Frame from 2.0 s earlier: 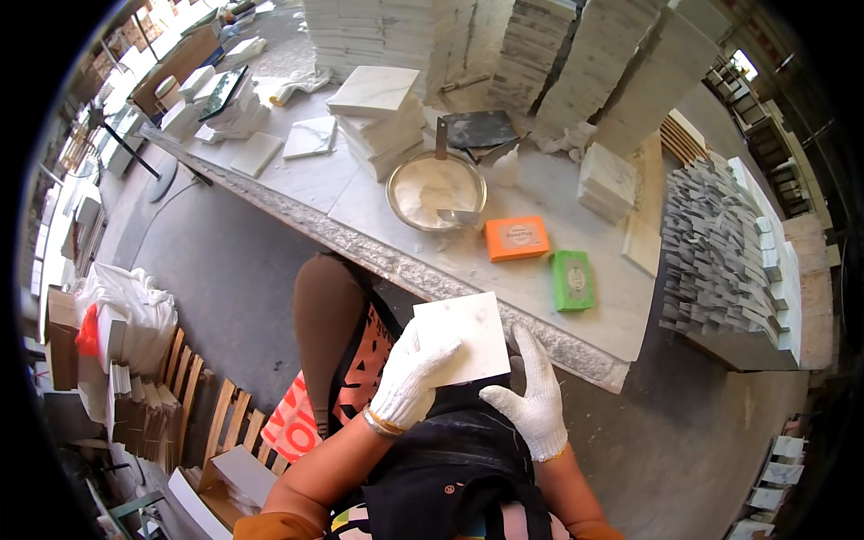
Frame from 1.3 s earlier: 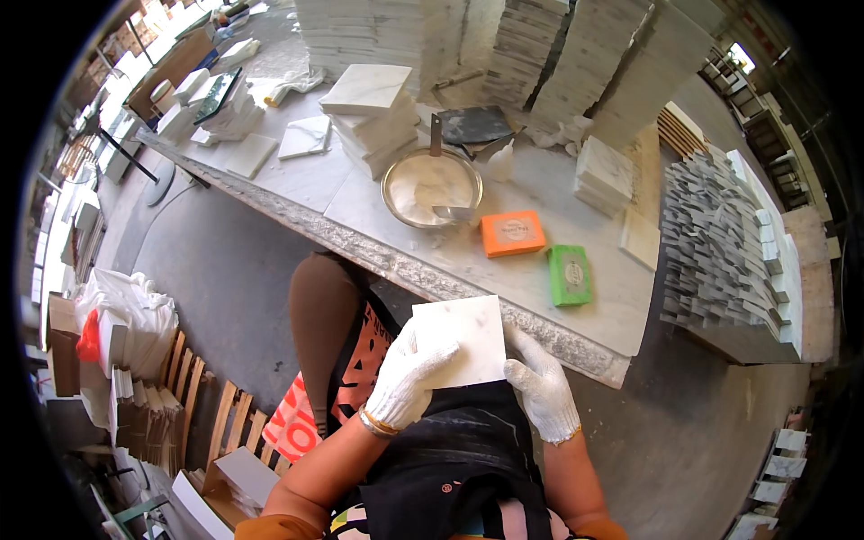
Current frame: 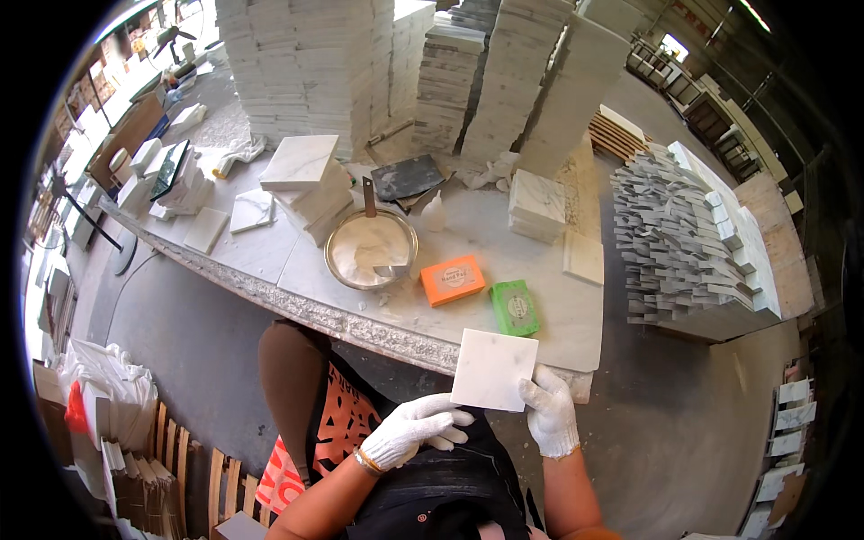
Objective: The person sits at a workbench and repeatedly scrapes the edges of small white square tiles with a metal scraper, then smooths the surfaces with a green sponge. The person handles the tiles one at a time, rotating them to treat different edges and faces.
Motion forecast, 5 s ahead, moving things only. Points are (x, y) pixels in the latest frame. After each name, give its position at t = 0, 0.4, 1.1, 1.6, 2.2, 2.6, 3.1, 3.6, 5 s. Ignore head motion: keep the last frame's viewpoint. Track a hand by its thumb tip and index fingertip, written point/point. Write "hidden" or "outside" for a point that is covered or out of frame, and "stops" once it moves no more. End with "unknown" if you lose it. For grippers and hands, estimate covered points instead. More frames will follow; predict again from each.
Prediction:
white square marble tile: (494, 370) (579, 307) (584, 254) stops
white square marble tile: (300, 159) (300, 159) (300, 159) (300, 159) (298, 157) (389, 308) (444, 389) (440, 393) (382, 341)
left hand: (446, 412)/(460, 401) (429, 401)/(439, 394) (424, 390)/(431, 387) (326, 176)/(279, 140) (324, 163)/(265, 120) (410, 352)/(343, 264) (406, 387)/(398, 353) (409, 398)/(422, 377) (364, 354)/(372, 331)
right hand: (521, 380)/(510, 361) (602, 320)/(590, 308) (613, 257)/(615, 255) (562, 320)/(562, 312) (561, 320)/(560, 312) (557, 352)/(550, 335) (472, 375)/(453, 368) (476, 373)/(455, 369) (421, 266)/(420, 258)

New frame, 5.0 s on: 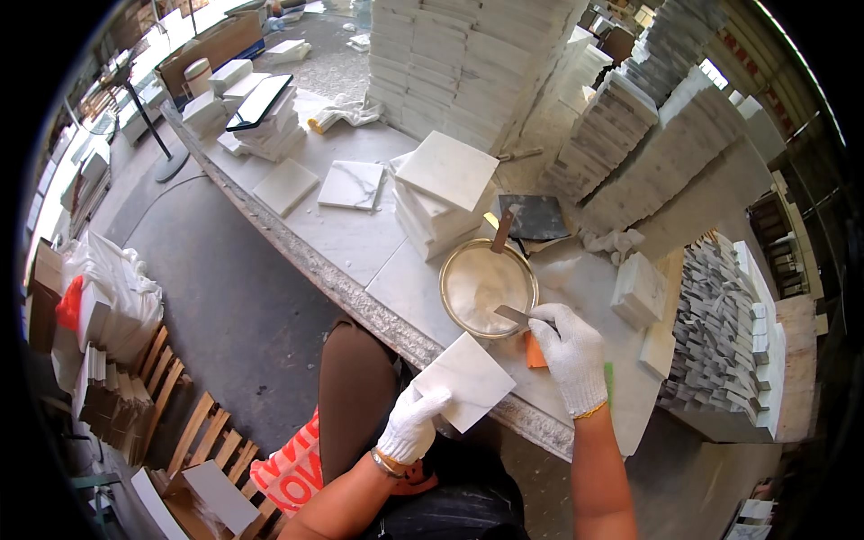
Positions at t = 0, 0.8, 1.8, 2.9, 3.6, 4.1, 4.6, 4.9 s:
flat metal scraper blade: (514, 316) (509, 326) (516, 321) (499, 346) (496, 346) (498, 346) (509, 337) (517, 318)
right hand: (537, 325)/(536, 316) (534, 330)/(528, 324) (540, 331)/(538, 319) (528, 347)/(525, 335) (525, 346)/(520, 334) (528, 346)/(523, 333) (537, 341)/(534, 328) (525, 323)/(527, 315)

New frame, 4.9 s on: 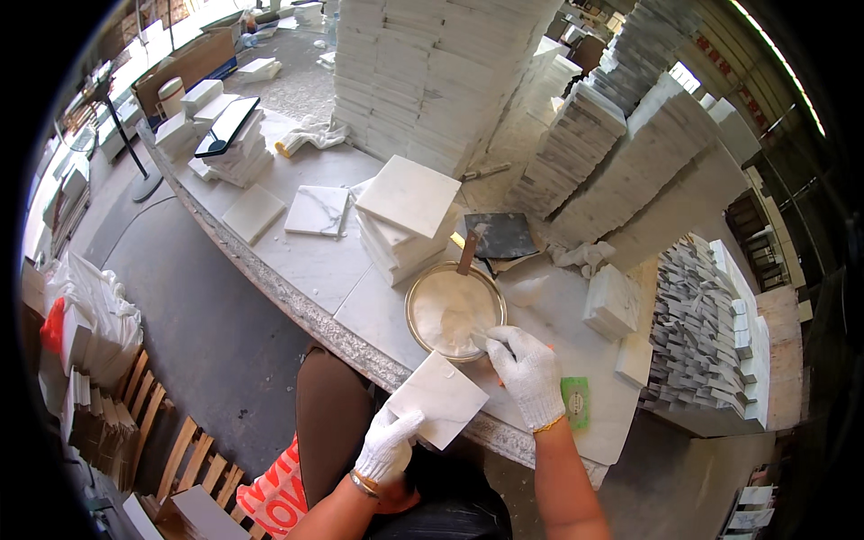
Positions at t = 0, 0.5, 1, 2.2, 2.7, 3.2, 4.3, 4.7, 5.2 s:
white square marble tile: (437, 400) (441, 402) (445, 406) (444, 410) (444, 409) (444, 408) (432, 400) (431, 318) (441, 417)
flat metal scraper blade: (485, 340) (499, 347) (499, 347) (499, 347) (499, 347) (499, 347) (490, 345) (478, 338) (530, 394)
small translucent glue bottle: (528, 290) (530, 288) (533, 384) (505, 401) (505, 401) (514, 387) (537, 301) stops
right hand: (494, 344)/(496, 336) (521, 299)/(529, 281) (520, 404)/(525, 374) (493, 415)/(496, 395) (493, 414)/(496, 394) (505, 401)/(508, 379) (508, 346)/(517, 333) (487, 344)/(481, 331) (540, 410)/(547, 390)

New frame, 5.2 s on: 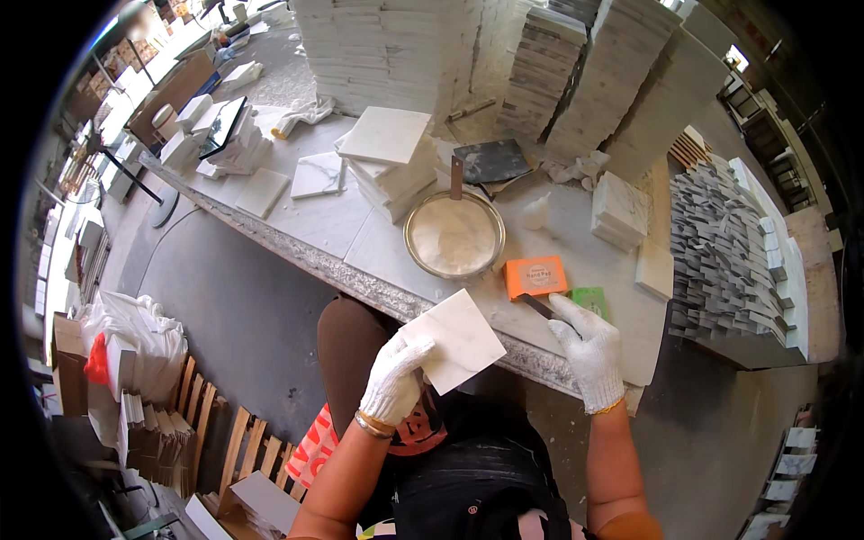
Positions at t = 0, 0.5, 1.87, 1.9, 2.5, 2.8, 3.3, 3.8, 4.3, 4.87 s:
white square marble tile: (454, 340) (483, 352) stops
flat metal scraper blade: (539, 306) (545, 342) (511, 339) (511, 338) (503, 331) (496, 326) (515, 334) (500, 328) stops
left hand: (428, 340)/(437, 320) (467, 360)/(471, 345) stops
right hand: (554, 324)/(558, 302) (556, 352)/(560, 349) (515, 356)/(519, 327) (515, 356)/(519, 326) (509, 348)/(511, 320) (502, 343)/(505, 312) (519, 355)/(525, 325) (508, 344)/(506, 317) stops

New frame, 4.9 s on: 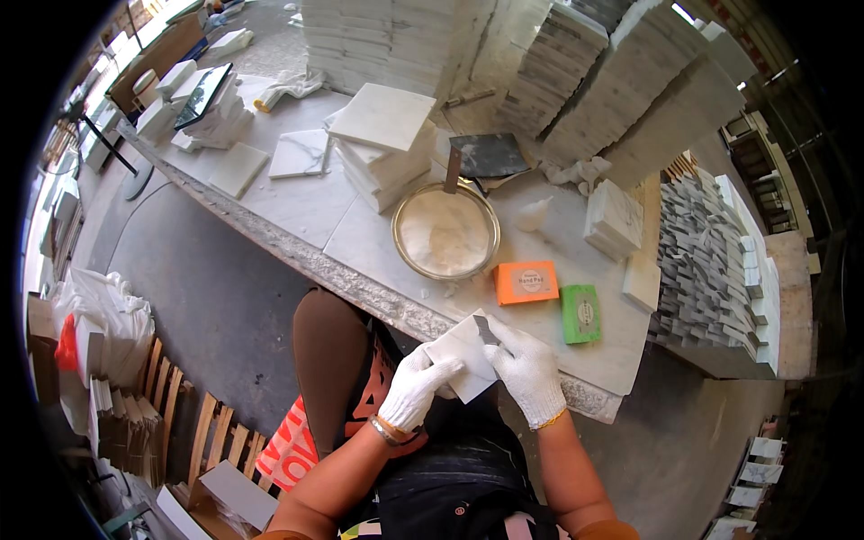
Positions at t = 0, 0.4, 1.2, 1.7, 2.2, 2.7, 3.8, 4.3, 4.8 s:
white square marble tile: (467, 355) (457, 388) (439, 414) (439, 413) (433, 405) (428, 391) (415, 305) stops
flat metal scraper blade: (486, 331) (490, 396) (482, 384) (472, 381) (451, 408) (514, 363) (466, 261) stops
left hand: (456, 361)/(457, 349) (446, 388)/(449, 369) (412, 401)/(427, 388) (417, 402)/(428, 387) (410, 393)/(420, 378) (397, 382)/(412, 365) (394, 294)/(400, 285) stops
right hand: (494, 349)/(498, 315) (496, 404)/(478, 399) (500, 406)/(499, 380) (489, 400)/(485, 377) (477, 420)/(462, 402) (518, 392)/(524, 358) (485, 259)/(476, 255) (494, 261)/(486, 254) (489, 274)/(485, 260)

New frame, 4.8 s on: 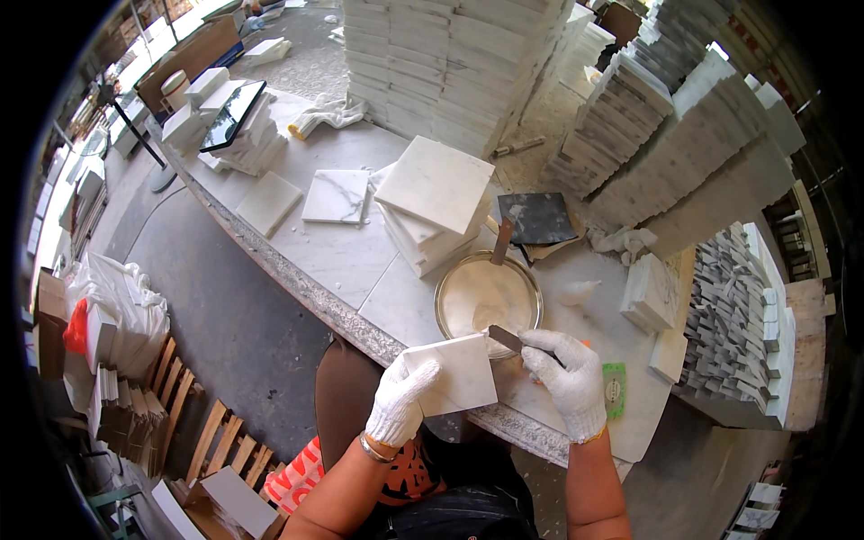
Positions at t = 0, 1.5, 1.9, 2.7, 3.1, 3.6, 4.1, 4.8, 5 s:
small translucent glue bottle: (578, 294) (578, 294) (578, 294) (578, 294) (576, 291) (557, 355) (539, 356) stops
right hand: (529, 355)/(526, 339) (531, 350)/(530, 334) (527, 352)/(523, 338) (556, 328)/(558, 322) (565, 302)/(576, 284) (547, 372)/(553, 338) (528, 372)/(533, 342) stops

